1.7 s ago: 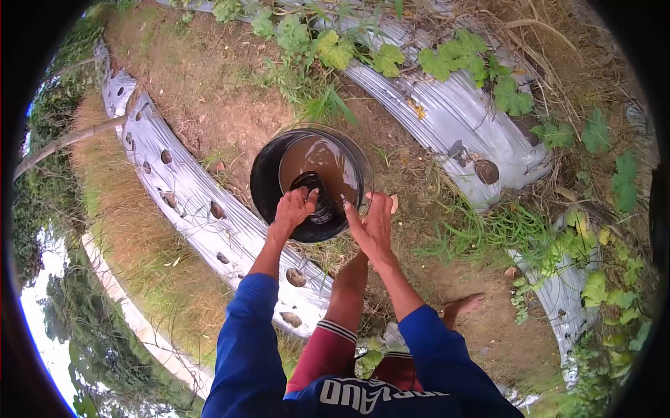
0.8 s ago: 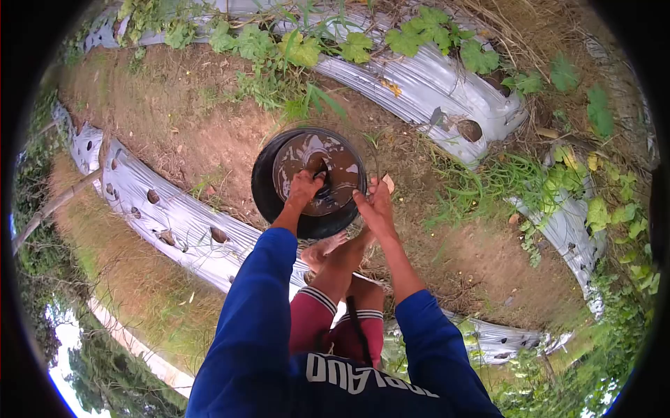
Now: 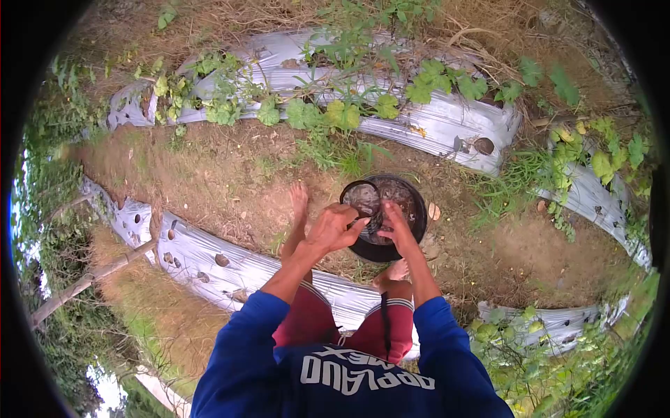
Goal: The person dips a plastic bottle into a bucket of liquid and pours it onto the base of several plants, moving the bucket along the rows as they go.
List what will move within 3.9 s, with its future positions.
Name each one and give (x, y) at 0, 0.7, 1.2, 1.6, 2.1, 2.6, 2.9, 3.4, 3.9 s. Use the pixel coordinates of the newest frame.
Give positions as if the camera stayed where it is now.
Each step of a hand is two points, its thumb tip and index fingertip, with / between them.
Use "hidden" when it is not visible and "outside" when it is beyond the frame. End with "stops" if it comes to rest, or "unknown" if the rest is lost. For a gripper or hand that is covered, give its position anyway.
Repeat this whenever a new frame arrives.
black cut-off plastic bottle: (362, 204) (290, 77) (293, 69) (280, 80) (278, 76) (208, 104) (188, 116) (206, 92) (194, 87)
left hand: (364, 223)/(353, 222) (282, 81)/(278, 80) (288, 68)/(284, 68) (276, 76)/(272, 78) (271, 70)/(269, 73) (195, 105)/(194, 104) (177, 114)/(176, 114) (200, 80)/(201, 84) (182, 87)/(182, 88)
right hand: (390, 204)/(384, 204) (303, 89)/(291, 89) (305, 75)/(293, 78) (295, 85)/(288, 88) (292, 82)/(286, 85) (226, 109)/(221, 113) (204, 119)/(202, 125) (217, 89)/(213, 101) (207, 90)/(206, 96)

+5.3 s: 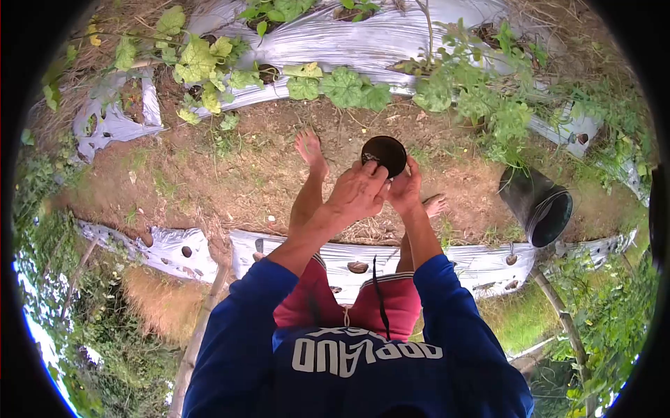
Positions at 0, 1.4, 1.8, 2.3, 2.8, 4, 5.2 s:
black cut-off plastic bottle: (383, 159) (531, 225) (523, 219) (526, 223) (552, 247) (183, 192) (150, 103)
left hand: (384, 185)/(379, 177) (532, 227)/(534, 219) (524, 223)/(525, 218) (526, 225)/(527, 219) (553, 247)/(555, 243) (176, 216)/(171, 210) (141, 118)/(139, 117)
right hand: (410, 158)/(388, 152) (481, 233)/(474, 226) (482, 230)/(480, 224) (482, 231)/(479, 224) (452, 229)/(444, 223) (206, 176)/(204, 180) (164, 100)/(163, 103)

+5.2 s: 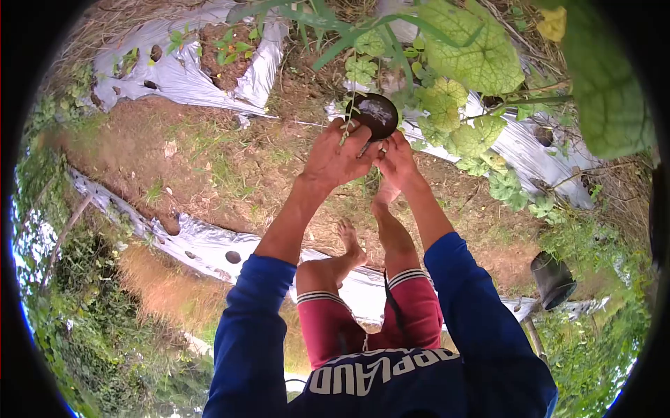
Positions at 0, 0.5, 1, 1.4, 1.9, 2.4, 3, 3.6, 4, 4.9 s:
black cut-off plastic bottle: (373, 120) (246, 122) (215, 104) (174, 120) (173, 97) (137, 113) (132, 98) (120, 112) (109, 104) (126, 184)
left hand: (369, 148)/(365, 143) (239, 131)/(233, 130) (202, 114)/(201, 109) (160, 137)/(160, 134) (165, 96)/(165, 94) (123, 125)/(121, 125) (123, 88)/(127, 87) (111, 115)/(111, 114) (106, 95)/(107, 90) (128, 202)/(127, 196)
right hand: (392, 128)/(377, 125) (273, 123)/(264, 130) (233, 107)/(230, 113) (195, 117)/(194, 124) (184, 93)/(186, 104) (153, 105)/(159, 112) (139, 94)/(144, 103) (128, 106)/(135, 111) (110, 100)/(114, 112) (151, 184)/(158, 176)

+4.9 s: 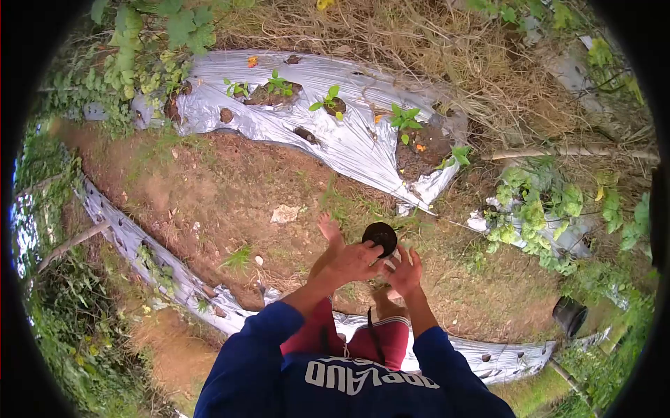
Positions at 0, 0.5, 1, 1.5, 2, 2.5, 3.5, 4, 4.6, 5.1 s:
black cut-off plastic bottle: (379, 241) (441, 295) (395, 338) (568, 289) (573, 302) (584, 309) (583, 347) (578, 362) (556, 379) (523, 382)
left hand: (378, 262)/(375, 256) (440, 315)/(431, 307) (408, 330)/(394, 327) (565, 293)/(562, 292) (578, 299)/(575, 298) (587, 307)/(584, 308) (587, 345)/(584, 349) (580, 364)/(575, 367) (556, 381)/(552, 381) (521, 384)/(520, 383)
right hand: (412, 249)/(396, 243) (472, 357)/(469, 351) (493, 379)/(486, 371) (498, 400)/(492, 395) (522, 380)/(519, 377) (570, 358)/(566, 356) (592, 307)/(585, 305) (592, 315)/(590, 311) (591, 319)/(587, 319) (600, 315)/(596, 319)

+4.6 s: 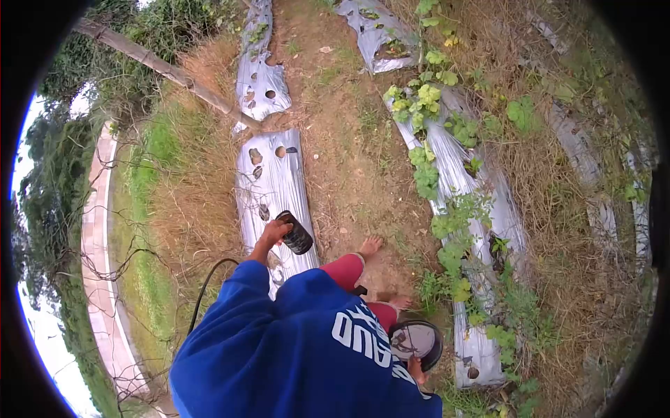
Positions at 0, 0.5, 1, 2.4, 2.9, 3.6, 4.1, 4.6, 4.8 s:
black plastic bucket: (415, 344) (418, 276) (386, 161) (332, 32) (322, 12) outside outside outside outside
black cut-off plastic bottle: (294, 233) (277, 201) (259, 124) (250, 37) (264, 24) (263, 1) outside outside outside
left hand: (291, 225)/(288, 232) (274, 195)/(275, 204) (255, 122)/(254, 131) (250, 35)/(249, 39) (264, 23)/(263, 26) (263, 1)/(261, 3) outside outside outside
right hand: (428, 364)/(423, 361) (451, 299)/(437, 303) (418, 153)/(409, 162) (341, 20)/(337, 23) outside/(328, 3) outside outside outside outside

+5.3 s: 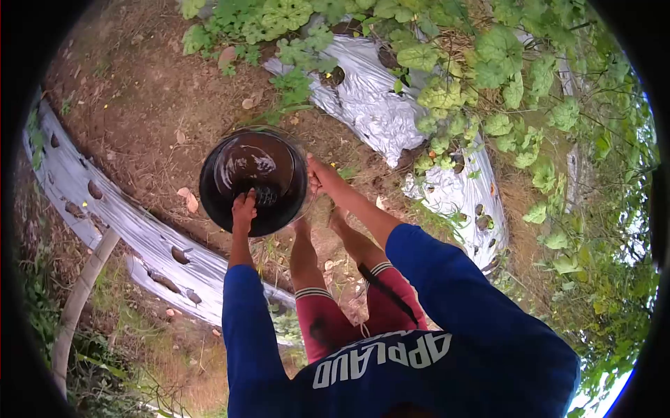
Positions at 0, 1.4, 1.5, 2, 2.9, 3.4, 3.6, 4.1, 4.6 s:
black plastic bucket: (254, 181) (269, 173) stops
black cut-off plastic bottle: (262, 194) (261, 176) (264, 176) (366, 226) (480, 244) (482, 237) (485, 235) (475, 222) (473, 213)
left hand: (253, 190)/(253, 198) (256, 171)/(251, 173) (261, 176)/(257, 181) (365, 243)/(351, 248) (486, 254)/(486, 251) (493, 244)/(490, 239) (492, 245)/(491, 242) (486, 228)/(484, 227) (485, 221)/(480, 217)
right hand: (308, 154)/(311, 178) (357, 268)/(359, 256) (360, 273)/(362, 260) (412, 266)/(401, 261) (472, 246)/(468, 242) (473, 237)/(469, 234) (476, 238)/(472, 234) (468, 223)/(460, 221) (468, 216)/(460, 214)

